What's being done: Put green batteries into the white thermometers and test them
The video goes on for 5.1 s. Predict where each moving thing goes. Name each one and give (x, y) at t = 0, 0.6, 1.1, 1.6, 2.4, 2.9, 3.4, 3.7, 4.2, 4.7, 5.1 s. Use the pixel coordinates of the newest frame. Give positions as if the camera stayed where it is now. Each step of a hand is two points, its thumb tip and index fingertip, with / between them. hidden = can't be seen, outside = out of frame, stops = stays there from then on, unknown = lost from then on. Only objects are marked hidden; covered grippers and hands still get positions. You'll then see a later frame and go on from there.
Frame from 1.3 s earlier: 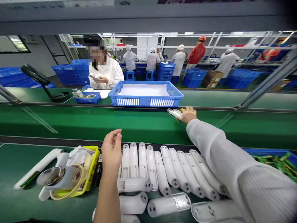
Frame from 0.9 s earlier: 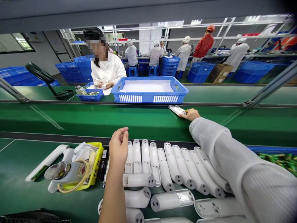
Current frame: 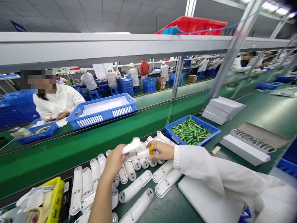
white thermometer: (131, 146) (104, 142) (111, 140) (114, 141) (117, 140) (115, 139) (122, 140) (117, 139) (116, 140) (115, 147) (116, 135)
pair of green batteries: hidden hidden (174, 126) (138, 133) (131, 141) (129, 138) (132, 139) hidden hidden hidden hidden
left hand: (126, 152)/(128, 150) (111, 139)/(110, 135) (109, 138)/(109, 132) (113, 137)/(102, 129) (120, 138)/(103, 128) (117, 137)/(98, 129) (125, 137)/(105, 130) (119, 136)/(98, 135) (112, 141)/(112, 134) (107, 139)/(114, 135) (119, 137)/(118, 131)
right hand: (148, 159)/(150, 156) (179, 131)/(179, 130) (169, 117)/(172, 125) (138, 130)/(133, 133) (127, 144)/(129, 142) (132, 135)/(130, 134) (129, 140)/(128, 138) (128, 145)/(123, 138) (125, 142)/(122, 143) (160, 119)/(157, 120) (177, 131)/(180, 128)

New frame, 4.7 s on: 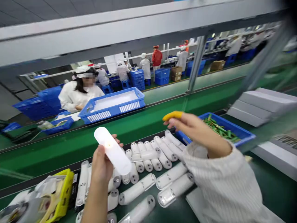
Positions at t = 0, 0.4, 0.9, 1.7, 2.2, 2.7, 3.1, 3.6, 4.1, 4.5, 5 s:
white thermometer: (113, 151) (119, 133) (121, 129) (55, 155) stops
white thermometer: (145, 155) (145, 155) (145, 155) (128, 157) (122, 152) (117, 154) (110, 150) (110, 147) (108, 146) (105, 151) (111, 157)
pair of green batteries: hidden hidden hidden hidden (199, 116) (134, 159) (130, 159) (133, 150) (121, 145) hidden hidden
left hand: (100, 144)/(113, 137) (124, 135)/(123, 129) (131, 134)/(130, 131) (135, 150)/(128, 138) (115, 146)/(112, 131) (112, 149)/(111, 137) (104, 149)/(99, 130) (109, 147)/(98, 132) (106, 146)/(98, 133) (106, 150)/(104, 138) (99, 155)/(113, 140)
right hand: (167, 121)/(163, 121) (191, 132)/(196, 129) (199, 124)/(199, 126) (196, 120)/(197, 118) (194, 113)/(197, 117) (135, 159)/(142, 160) (129, 164)/(134, 160) (138, 137)/(139, 135) (129, 153)/(120, 144) (117, 161)/(117, 155) (152, 136)/(147, 137)

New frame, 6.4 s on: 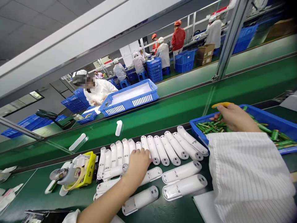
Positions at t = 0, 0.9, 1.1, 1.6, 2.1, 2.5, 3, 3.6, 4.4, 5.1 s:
white thermometer: (145, 146) (110, 147) (106, 152) (108, 152) (118, 149) (118, 148) (113, 136) (111, 148) (124, 124) (110, 129)
white thermometer: (138, 146) (138, 146) (138, 146) (138, 146) (138, 146) (138, 146) (138, 146) (138, 146) (138, 146) (148, 144)
pair of green batteries: (219, 117) (129, 135) (110, 160) (115, 158) (127, 150) (124, 151) hidden hidden hidden hidden
left hand: (148, 156)/(146, 153) (93, 133)/(97, 126) (88, 137)/(91, 130) (87, 138)/(91, 131) (98, 137)/(102, 129) (96, 137)/(101, 128) (90, 138)/(99, 124) (87, 153)/(108, 138) (130, 124)/(128, 122) (146, 150)/(148, 140)
right hand: (216, 107)/(213, 109) (133, 133)/(135, 136) (114, 165)/(114, 171) (121, 149)/(120, 148) (119, 152)/(124, 149) (118, 154)/(122, 149) (124, 144)/(123, 138) (115, 155)/(116, 151) (204, 127)/(208, 126) (213, 114)/(213, 115)

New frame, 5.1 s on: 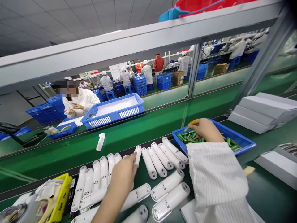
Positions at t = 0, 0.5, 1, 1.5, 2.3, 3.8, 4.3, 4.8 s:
white thermometer: (137, 157) (105, 165) (102, 168) (104, 169) (108, 162) (116, 141) (112, 137) (102, 140)
pair of green batteries: hidden (136, 143) (105, 184) (105, 177) (109, 170) hidden hidden hidden
left hand: (135, 164)/(137, 153) (85, 149)/(92, 141) (70, 155)/(78, 148) (68, 155)/(75, 148) (72, 157)/(82, 150) (117, 136)/(118, 138) (123, 146)/(122, 143) (131, 182)/(131, 177)
right hand: (189, 126)/(190, 127) (131, 136)/(136, 136) (103, 192)/(108, 193) (108, 174)/(109, 168) (106, 184)/(100, 164) unknown

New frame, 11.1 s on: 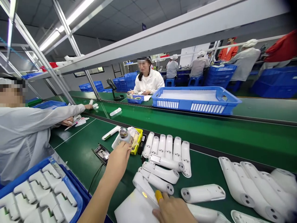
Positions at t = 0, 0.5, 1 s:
white thermometer: (147, 191) (153, 193) (153, 193)
left hand: (129, 149)/(132, 148) (130, 145)/(133, 144) (132, 144)/(134, 146)
right hand: (155, 215)/(160, 208) (135, 144)/(135, 144) (134, 141)/(137, 142)

